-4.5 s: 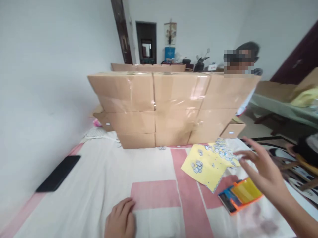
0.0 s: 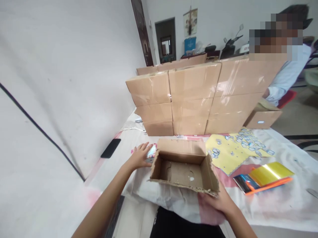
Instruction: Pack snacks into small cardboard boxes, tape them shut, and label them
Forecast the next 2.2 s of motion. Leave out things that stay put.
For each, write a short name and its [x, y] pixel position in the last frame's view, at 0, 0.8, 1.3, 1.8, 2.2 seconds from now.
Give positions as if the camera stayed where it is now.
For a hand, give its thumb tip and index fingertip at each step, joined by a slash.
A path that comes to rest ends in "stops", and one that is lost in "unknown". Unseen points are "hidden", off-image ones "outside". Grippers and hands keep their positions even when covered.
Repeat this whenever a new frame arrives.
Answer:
small cardboard box: [183, 170] [182, 169] [189, 194] [180, 178] [175, 174]
pink and teal snack packet: [151, 151] [123, 149] [215, 176] [185, 175] [179, 175]
left hand: [151, 164]/[152, 145] [119, 148]/[127, 139] [197, 184]/[200, 149] [176, 177]/[180, 164] [133, 179]/[142, 164]
right hand: [202, 191]/[209, 166] [208, 197]/[209, 189] [204, 197]/[202, 202] [210, 200]/[207, 197] [219, 187]/[204, 169]

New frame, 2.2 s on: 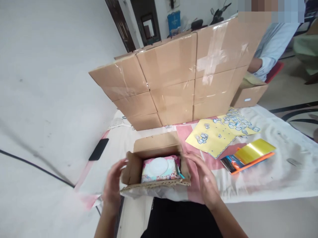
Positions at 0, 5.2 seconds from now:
small cardboard box: [156, 169] [162, 159]
left hand: [110, 182]/[123, 162] [166, 142]/[159, 127]
right hand: [201, 175]/[187, 158] [245, 197]/[232, 199]

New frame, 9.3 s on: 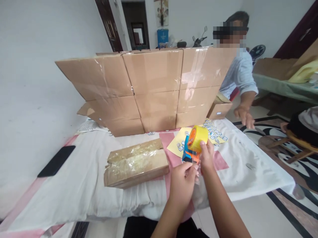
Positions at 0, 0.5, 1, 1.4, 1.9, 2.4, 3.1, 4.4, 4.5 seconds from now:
orange and blue tape dispenser with yellow roll: [195, 143] [190, 147] [188, 148] [198, 152] [217, 192] [226, 157] [217, 155] stops
strip of clear tape: hidden [189, 175] [183, 177] [189, 186] [171, 188] [149, 191] [126, 189] [124, 186] [126, 186]
left hand: [195, 165]/[200, 171] [189, 178]/[191, 189] [182, 186]/[186, 195] [184, 189]/[187, 196] [180, 197]/[183, 205] [151, 199]/[154, 188] [122, 198]/[124, 175] [120, 189]/[124, 175] [121, 188]/[125, 174]
right hand: [199, 139]/[197, 139] [192, 139]/[191, 139] [189, 143]/[189, 140] [204, 150]/[200, 146] [252, 177]/[224, 182] [234, 151]/[223, 146] [206, 169]/[211, 162] [126, 192]/[124, 195] [128, 190]/[127, 194]

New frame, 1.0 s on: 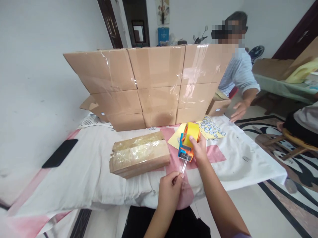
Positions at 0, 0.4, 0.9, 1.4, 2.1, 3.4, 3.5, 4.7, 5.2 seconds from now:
orange and blue tape dispenser with yellow roll: [189, 141] [197, 144] [215, 175] [223, 148] [216, 148] stops
strip of clear tape: [184, 167] [189, 174] [173, 175] [153, 175] [132, 172] [131, 170] [132, 169] [130, 181] [142, 196]
left hand: [182, 175]/[186, 183] [185, 177]/[187, 184] [181, 184]/[183, 191] [155, 181]/[157, 174] [129, 179]/[129, 162] [127, 172]/[129, 161] [128, 171]/[130, 161] [123, 176]/[127, 174] unknown
right hand: [189, 135]/[189, 133] [204, 140]/[200, 138] [246, 158]/[222, 165] [231, 141]/[222, 137] [206, 157]/[211, 151] [133, 173]/[131, 175] [135, 172]/[134, 175] [135, 191]/[140, 199] [144, 194]/[150, 195]

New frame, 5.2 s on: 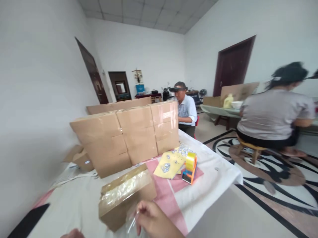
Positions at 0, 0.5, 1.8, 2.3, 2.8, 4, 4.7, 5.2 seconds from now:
small cardboard box: [127, 195] [127, 195] [130, 190] [133, 186] [133, 188] [132, 187] [131, 186] [128, 189]
orange and blue tape dispenser with yellow roll: [189, 168] [189, 168] [189, 168] [189, 168] [189, 168] hidden [198, 158] [198, 158]
strip of clear tape: [132, 220] [117, 191] [131, 184] hidden hidden hidden hidden hidden
right hand: [133, 216]/[139, 219] [119, 198]/[130, 197] [133, 198]/[131, 197] [151, 178]/[152, 178] [167, 169]/[168, 172] unknown

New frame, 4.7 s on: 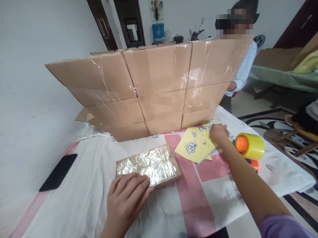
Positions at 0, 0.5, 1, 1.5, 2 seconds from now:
small white label sticker: hidden [192, 136] [176, 168] stops
left hand: [149, 182]/[150, 180] [143, 184]/[145, 185] [135, 179]/[138, 182] stops
right hand: [212, 130]/[211, 130] [193, 135]/[194, 137] [175, 166]/[177, 167] [175, 168]/[178, 168] [174, 168]/[175, 167]

